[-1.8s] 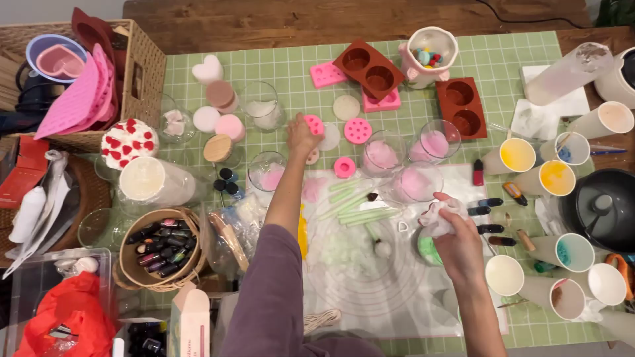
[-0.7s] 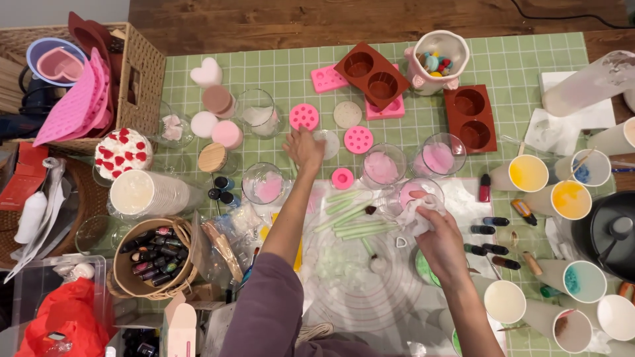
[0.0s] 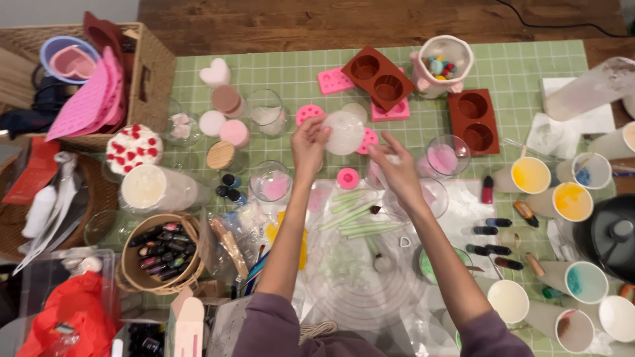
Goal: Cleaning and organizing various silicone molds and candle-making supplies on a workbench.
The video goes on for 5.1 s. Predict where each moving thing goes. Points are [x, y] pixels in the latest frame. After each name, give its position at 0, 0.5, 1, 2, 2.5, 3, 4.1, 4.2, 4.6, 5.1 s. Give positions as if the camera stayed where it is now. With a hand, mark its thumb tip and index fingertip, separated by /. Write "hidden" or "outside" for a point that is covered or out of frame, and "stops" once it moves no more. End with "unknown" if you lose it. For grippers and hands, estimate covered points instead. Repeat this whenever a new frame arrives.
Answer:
round translucent white mold: [342, 132] [353, 130] [361, 137] [342, 140] [360, 141] [395, 147] [380, 147] [383, 147] [367, 145] [366, 147]
crumpled white tissue: [382, 166] [371, 165] [377, 168] [362, 169] [375, 174] [406, 181] [397, 179] [399, 179] [385, 176] [384, 177]
glass with pale pink wax pieces: [181, 124] [181, 124] [181, 124] [233, 107] [272, 95] [329, 124] [344, 133] [343, 135] [334, 138] [334, 138]
left hand: [329, 128]/[326, 115] [352, 137]/[339, 122] [326, 125]/[331, 133] [195, 105]/[174, 91] [282, 115]/[290, 100] [331, 155]/[337, 136] [350, 152]/[357, 139] [346, 154]/[351, 136] [177, 128]/[103, 97] [182, 144]/[97, 117]
right hand: [373, 147]/[376, 134] [358, 139]/[354, 137] [367, 142]/[363, 142] [349, 143]/[346, 145] [367, 147]/[363, 149] [403, 154]/[399, 154] [390, 152]/[388, 155] [393, 151]/[391, 153] [378, 149]/[376, 152] [377, 151]/[375, 150]

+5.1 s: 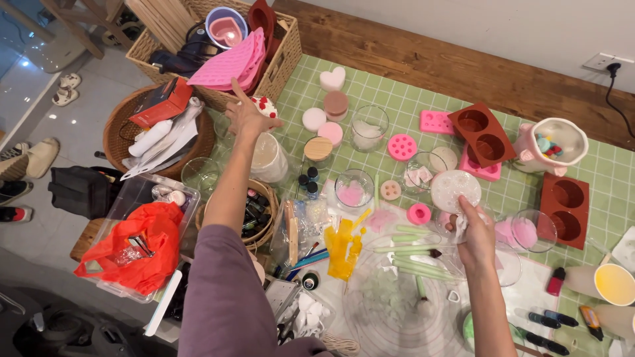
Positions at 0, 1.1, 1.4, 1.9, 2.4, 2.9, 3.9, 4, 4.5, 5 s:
round translucent white mold: [455, 191] [458, 186] [438, 180] [429, 180] [426, 177] [425, 179] [428, 179] [427, 179] [434, 180] [436, 181]
crumpled white tissue: [460, 226] [463, 220] [445, 214] [436, 212] [434, 208] [432, 210] [435, 211] [435, 211] [442, 212] [446, 214]
strawberry cream cake candle: [258, 112] [277, 84] stops
brown round candle: [335, 105] [335, 105] [335, 105] [337, 110] [360, 81] [360, 93] [363, 90] [361, 85] stops
left hand: [282, 126]/[230, 78] [319, 83]/[293, 36] [340, 109]/[331, 83] [337, 122]/[333, 98] [358, 95]/[354, 68] [356, 112]/[358, 84] [357, 109]/[361, 89] [357, 104]/[358, 84] [352, 75]/[352, 58] [335, 91]/[325, 75]
right hand: [464, 199]/[461, 198] [466, 195]/[464, 198] [447, 188]/[442, 192] [438, 187]/[433, 193] [436, 184]/[428, 186] [433, 185]/[427, 189] [437, 185]/[430, 187] [436, 185]/[428, 188] [443, 187]/[436, 189] [446, 188]/[439, 190]

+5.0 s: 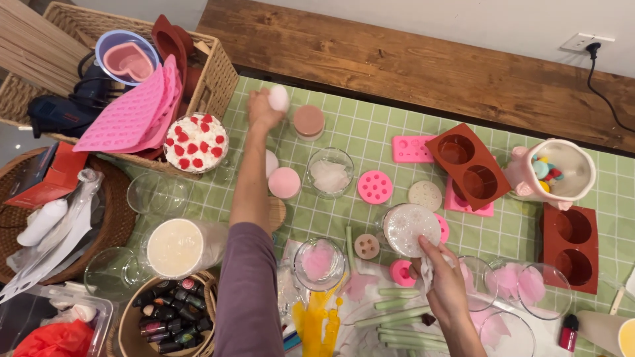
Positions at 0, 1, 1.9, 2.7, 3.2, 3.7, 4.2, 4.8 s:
round translucent white mold: [412, 230] [404, 221] [394, 218] [417, 222] [423, 225] [431, 229] [429, 251] [513, 280]
crumpled white tissue: [427, 272] [419, 259] [407, 258] [428, 260] [433, 266] [440, 270] [437, 295] [504, 329]
white heart-shaped candle: [276, 98] [253, 108] stops
pinkish-white round candle: [270, 164] [268, 135] [277, 129] hidden hidden hidden hidden hidden
pink round candle: [284, 182] [284, 182] [289, 174] [275, 134] stops
glass with white wax petals: [330, 172] [330, 172] [330, 172] [330, 172] [334, 142] [347, 151] stops
glass with pink wax petals: [319, 264] [319, 264] [319, 264] [319, 264] [319, 264] [319, 264] [323, 251] [312, 175]
left hand: [287, 112]/[273, 94] [266, 144]/[267, 116] [301, 184]/[286, 150] [323, 138]/[300, 110] [332, 163]/[341, 118] [317, 162]/[323, 131] [318, 266]/[337, 216] [316, 187]/[315, 143]
right hand: [424, 239]/[416, 240] [417, 230]/[411, 233] [405, 228]/[399, 228] [428, 232]/[421, 233] [434, 235]/[427, 237] [439, 238]/[432, 238] [438, 262]/[431, 263] [522, 297]/[511, 294]

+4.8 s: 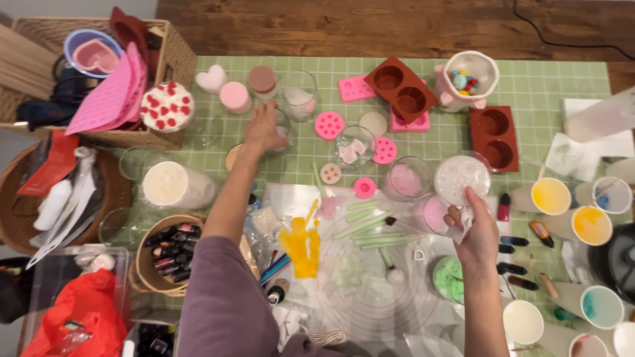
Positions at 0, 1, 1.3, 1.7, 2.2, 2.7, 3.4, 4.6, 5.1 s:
round translucent white mold: [462, 179] [470, 189] [436, 184] [442, 186] [401, 191] [429, 188] [424, 188] [354, 155] [358, 158]
crumpled white tissue: [461, 222] [467, 230] [439, 223] [445, 226] [408, 227] [430, 227] [428, 226] [352, 183] [443, 268]
glass with pale pink wax pieces: [354, 148] [310, 112] [281, 156] [280, 176] [281, 189] stops
brown two-cavity silicone mold: [400, 90] [400, 90] [400, 90] [400, 90] [400, 90] [395, 101] [428, 136] [432, 120] [432, 120]
pink six-cavity silicone mold: [409, 120] [409, 120] [409, 120] [409, 120] [409, 120] [409, 120] [409, 120] [366, 80] [426, 156]
left hand: [286, 146]/[276, 106] [317, 131]/[290, 77] [288, 170]/[269, 125] [293, 196]/[273, 153] [346, 118]/[343, 112] [374, 97]/[373, 104] [387, 142]/[392, 140] [349, 105]/[336, 108] [419, 216]/[401, 214]
right hand: [471, 191]/[463, 192] [479, 199]/[471, 196] [446, 192]/[436, 191] [452, 195]/[445, 196] [409, 201]/[405, 208] [437, 201]/[430, 203] [430, 201]/[425, 206] [354, 160]/[354, 158] [438, 241]/[423, 241]

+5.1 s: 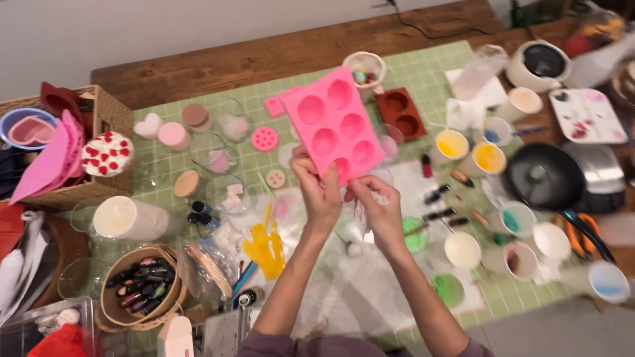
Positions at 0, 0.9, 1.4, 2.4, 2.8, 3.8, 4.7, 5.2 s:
crumpled white tissue: [369, 208] outside outside outside [593, 280] [336, 153] [341, 182] [375, 215]
pink six-cavity silicone mold: [333, 127] [584, 278] outside outside [527, 234] outside [14, 173] [14, 173]
narrow pink mold with small cavities: [279, 103] [279, 103] [279, 103] [279, 103] [279, 103] [279, 103] [279, 103] [303, 105]
left hand: [332, 167]/[317, 169] [561, 297]/[544, 289] [631, 291]/[613, 282] [611, 281]/[593, 265] [494, 245]/[479, 233] outside [84, 66]/[80, 57] [287, 114]/[283, 104]
right hand: [358, 186]/[349, 193] [614, 351]/outside outside outside [572, 254]/[569, 259] [316, 144]/[321, 140] [341, 186]/[336, 172] [372, 214]/[367, 205]

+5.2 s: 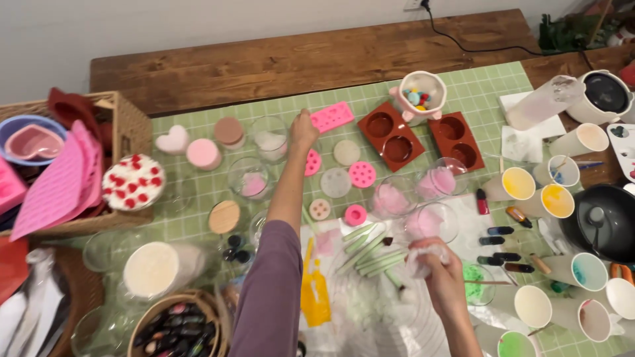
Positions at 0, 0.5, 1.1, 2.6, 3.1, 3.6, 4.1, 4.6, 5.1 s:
crumpled white tissue: [425, 260] [422, 256] [517, 317] outside outside outside outside outside outside
narrow pink mold with small cavities: [330, 118] [337, 117] [468, 253] outside outside outside outside outside outside
left hand: [312, 127]/[308, 116] [331, 132]/[325, 107] [442, 270]/[436, 202] outside outside outside outside outside outside
right hand: [421, 258]/[415, 247] [419, 255]/[415, 243] [512, 327]/[529, 291] outside outside outside outside outside outside

